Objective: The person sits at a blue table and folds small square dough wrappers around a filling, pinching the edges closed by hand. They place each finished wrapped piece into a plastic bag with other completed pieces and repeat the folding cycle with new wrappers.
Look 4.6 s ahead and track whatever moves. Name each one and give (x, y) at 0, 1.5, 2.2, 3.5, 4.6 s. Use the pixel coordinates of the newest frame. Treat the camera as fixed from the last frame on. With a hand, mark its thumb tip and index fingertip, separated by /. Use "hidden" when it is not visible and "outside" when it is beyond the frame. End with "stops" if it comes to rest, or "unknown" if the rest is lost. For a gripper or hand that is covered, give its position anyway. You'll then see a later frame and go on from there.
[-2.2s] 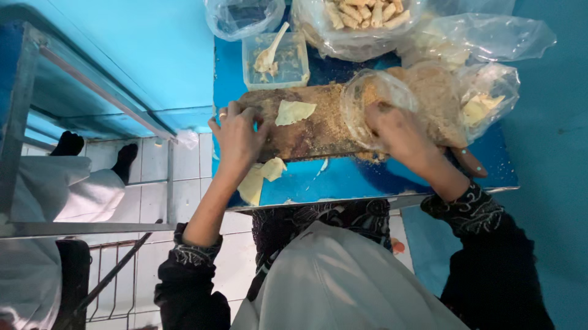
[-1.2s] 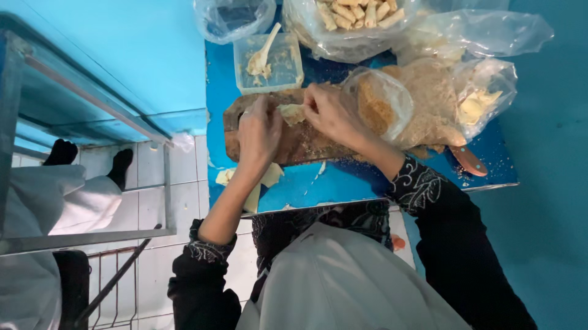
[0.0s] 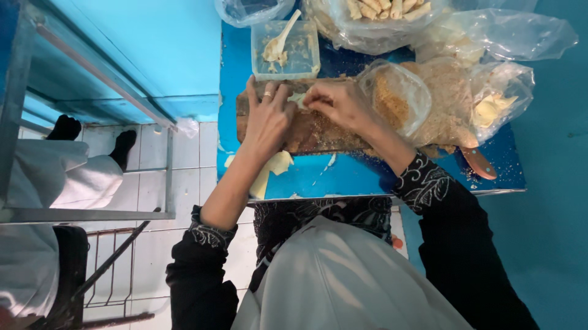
left hand: (287, 112)/(288, 111) (293, 119)/(289, 112) (291, 117)/(289, 112) (255, 83)/(256, 62) (271, 162)/(266, 140)
right hand: (310, 106)/(307, 98) (303, 112)/(309, 107) (301, 118)/(303, 110) (281, 78)/(299, 69) outside

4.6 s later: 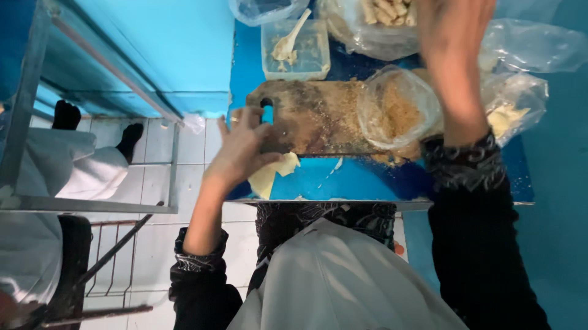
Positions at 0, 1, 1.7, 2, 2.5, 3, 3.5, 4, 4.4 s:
pale yellow dough wrapper: hidden hidden hidden hidden (297, 148) (299, 115) stops
stack of dough wrappers: (263, 181) (281, 139) (281, 130) (286, 134) (286, 137) (257, 146) (284, 139) (281, 141) (290, 143)
left hand: (276, 162)/(272, 140) (259, 151)/(254, 135) (277, 139)/(280, 135) (285, 145)/(286, 142) (288, 143)/(285, 144) (249, 146)/(250, 142) (276, 148)/(287, 148) (285, 150)/(284, 151) (289, 150)/(289, 148)
right hand: outside (300, 130)/(286, 121) (295, 143)/(293, 134) (294, 144)/(295, 134) (303, 135)/(297, 134) (307, 123)/(306, 112) (296, 141)/(297, 136) (294, 156)/(292, 138) (300, 142)/(301, 137)

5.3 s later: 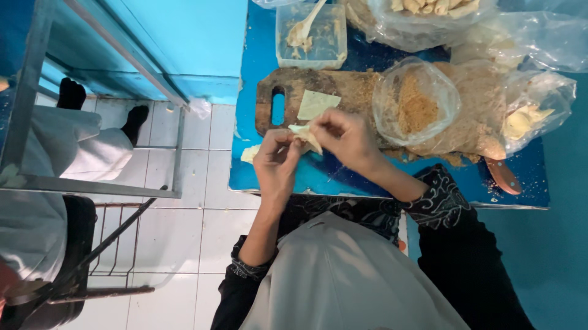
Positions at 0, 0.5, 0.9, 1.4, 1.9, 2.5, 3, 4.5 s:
pale yellow dough wrapper: (311, 139) (336, 90) (315, 111) (315, 112) (319, 106) (303, 122) (311, 118) (320, 116)
stack of dough wrappers: (300, 133) (271, 135) (260, 132) (273, 137) (270, 145) (265, 157) stops
left hand: (297, 141)/(294, 138) (258, 144)/(252, 138) (254, 145)/(249, 140) (267, 144)/(265, 145) (284, 144)/(276, 148) (303, 127)/(303, 128) (297, 130)/(298, 127) (308, 123)/(301, 121)
right hand: (314, 127)/(314, 125) (355, 82)/(346, 82) (319, 127)/(318, 117) (331, 115)/(327, 108) (332, 100)/(331, 99) (316, 128)/(311, 120) (322, 111)/(321, 111) (328, 109)/(327, 92)

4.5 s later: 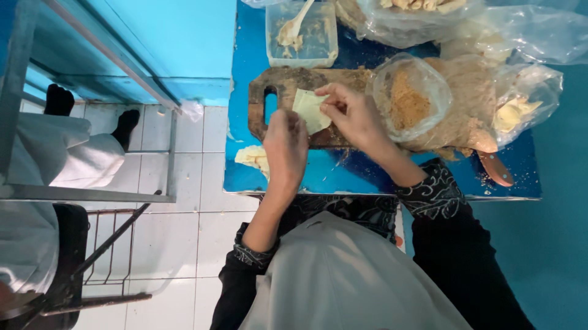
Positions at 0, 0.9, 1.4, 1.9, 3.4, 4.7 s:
pale yellow dough wrapper: hidden (286, 154) (301, 148) (288, 138) (305, 130) (312, 115)
left hand: (301, 122)/(294, 120) (250, 119)/(248, 104) (294, 145)/(290, 138) (279, 137)/(277, 123) (308, 144)/(293, 124) (288, 137)/(283, 131)
right hand: (321, 108)/(319, 91) (298, 149)/(289, 136) (305, 143)/(293, 133) (304, 139)/(307, 134) (311, 123)/(311, 121) (311, 132)/(313, 126)

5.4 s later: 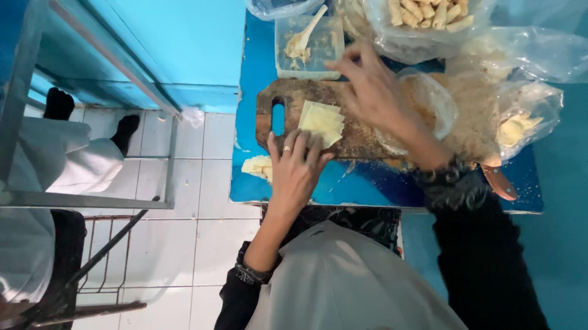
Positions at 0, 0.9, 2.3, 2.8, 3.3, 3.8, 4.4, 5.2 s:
left hand: (330, 155)/(317, 137) (336, 159)/(322, 138) (337, 161)/(324, 141) (337, 162)/(324, 141) (333, 163)/(321, 141) (332, 162)/(319, 140) (330, 163)/(318, 140) (296, 151)/(286, 148)
right hand: (348, 88)/(334, 73) (332, 82)/(330, 74) (366, 86)/(336, 68) (365, 77)/(344, 72) (367, 131)/(323, 135) (350, 77)/(346, 75) (347, 129)/(324, 118) (406, 122)/(402, 106)

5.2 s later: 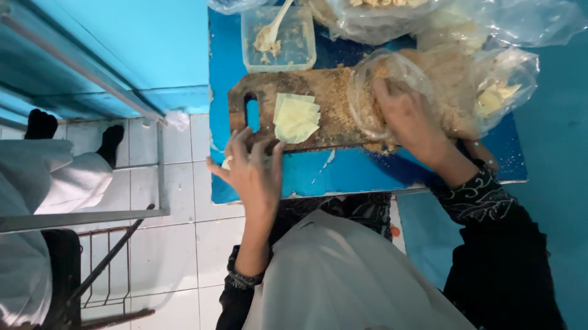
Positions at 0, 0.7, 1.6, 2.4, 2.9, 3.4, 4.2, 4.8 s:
left hand: (281, 145)/(269, 143) (286, 136)/(282, 138) (290, 139)/(291, 131) (289, 136)/(292, 120) (287, 144)/(284, 136) (285, 127)/(276, 118) (287, 127)/(283, 122) (281, 124)/(283, 119)
right hand: (387, 104)/(381, 88) (320, 122)/(327, 109) (324, 136)/(320, 127) (319, 131)/(311, 122) (308, 149)/(304, 132) (297, 127)/(301, 118) (295, 125)/(297, 114) (295, 121)/(300, 112)

